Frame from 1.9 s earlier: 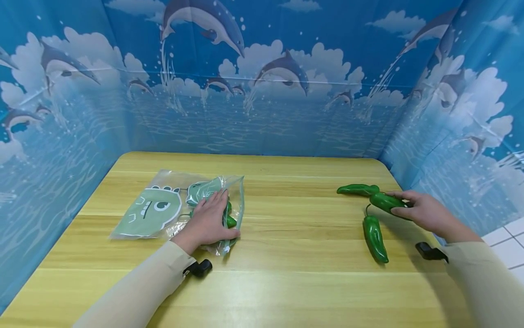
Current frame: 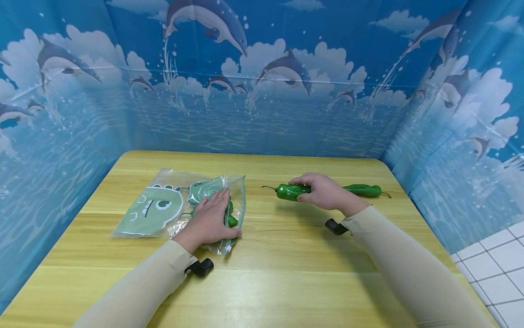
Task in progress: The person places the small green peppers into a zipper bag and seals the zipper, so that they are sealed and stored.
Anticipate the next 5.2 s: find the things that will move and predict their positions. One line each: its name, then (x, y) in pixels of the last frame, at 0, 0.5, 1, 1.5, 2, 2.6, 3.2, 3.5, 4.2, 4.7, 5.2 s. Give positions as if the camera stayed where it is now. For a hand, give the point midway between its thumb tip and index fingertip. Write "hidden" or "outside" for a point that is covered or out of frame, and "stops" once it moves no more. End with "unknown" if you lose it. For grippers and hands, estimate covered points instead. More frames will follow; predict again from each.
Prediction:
small green pepper: (293, 192) (278, 196) (262, 206) (261, 207) (258, 206) (249, 206) (240, 205) stops
right hand: (301, 191) (286, 195) (271, 205) (269, 206) (265, 205) (258, 204) (247, 204) (246, 206) (251, 204) stops

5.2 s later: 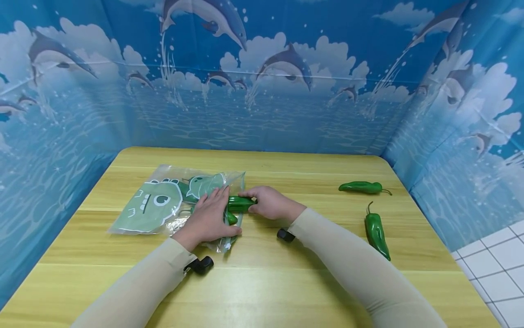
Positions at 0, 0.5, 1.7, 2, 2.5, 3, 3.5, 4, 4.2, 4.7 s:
right hand: (251, 202) (251, 201) (247, 202) (245, 202) (243, 203) (243, 202) (241, 203) (240, 203) (241, 202) (252, 194)

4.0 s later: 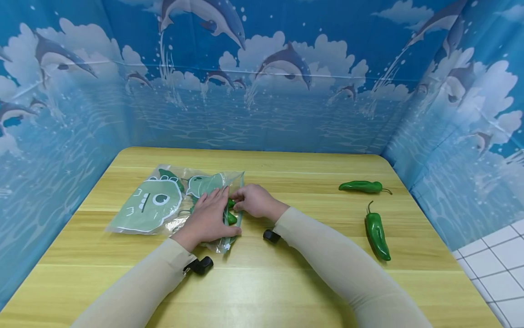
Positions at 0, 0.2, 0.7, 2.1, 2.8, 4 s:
right hand: (239, 203) (240, 202) (251, 194) (343, 199) (374, 216) (381, 225)

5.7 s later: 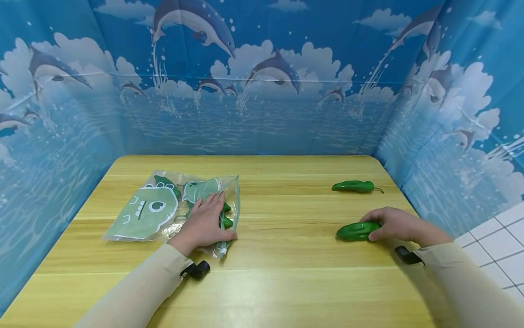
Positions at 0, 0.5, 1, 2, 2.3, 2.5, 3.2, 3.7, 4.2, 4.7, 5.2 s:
small green pepper: (359, 231) (354, 220) (347, 210) (324, 197) (316, 196) (309, 196) (289, 198) (271, 203) (254, 205) (246, 207) (244, 213)
right hand: (372, 232) (367, 224) (357, 211) (336, 197) (327, 196) (322, 196) (302, 198) (283, 203) (267, 205) (258, 207) (255, 211)

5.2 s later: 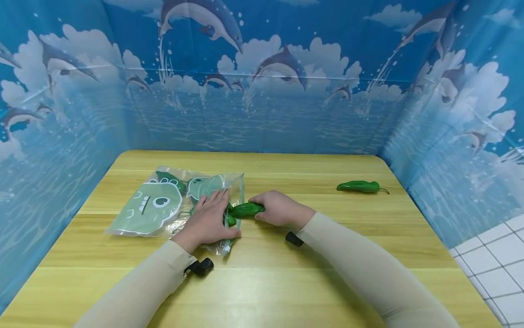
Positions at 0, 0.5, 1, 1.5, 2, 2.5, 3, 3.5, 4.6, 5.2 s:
small green pepper: (247, 210) (247, 210) (239, 209) (235, 207) (236, 208) (235, 207) (232, 206) stops
right hand: (259, 209) (259, 209) (249, 208) (245, 207) (248, 210) stops

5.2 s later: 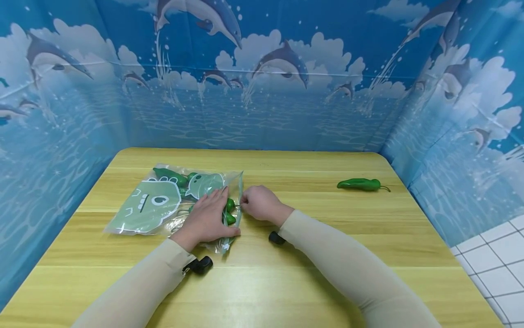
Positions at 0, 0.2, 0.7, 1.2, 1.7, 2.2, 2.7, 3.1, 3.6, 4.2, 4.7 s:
right hand: (250, 207) (251, 208) (252, 207) (249, 206) (245, 207) (242, 207) (242, 207) (240, 208) (251, 198) (298, 170) (332, 168)

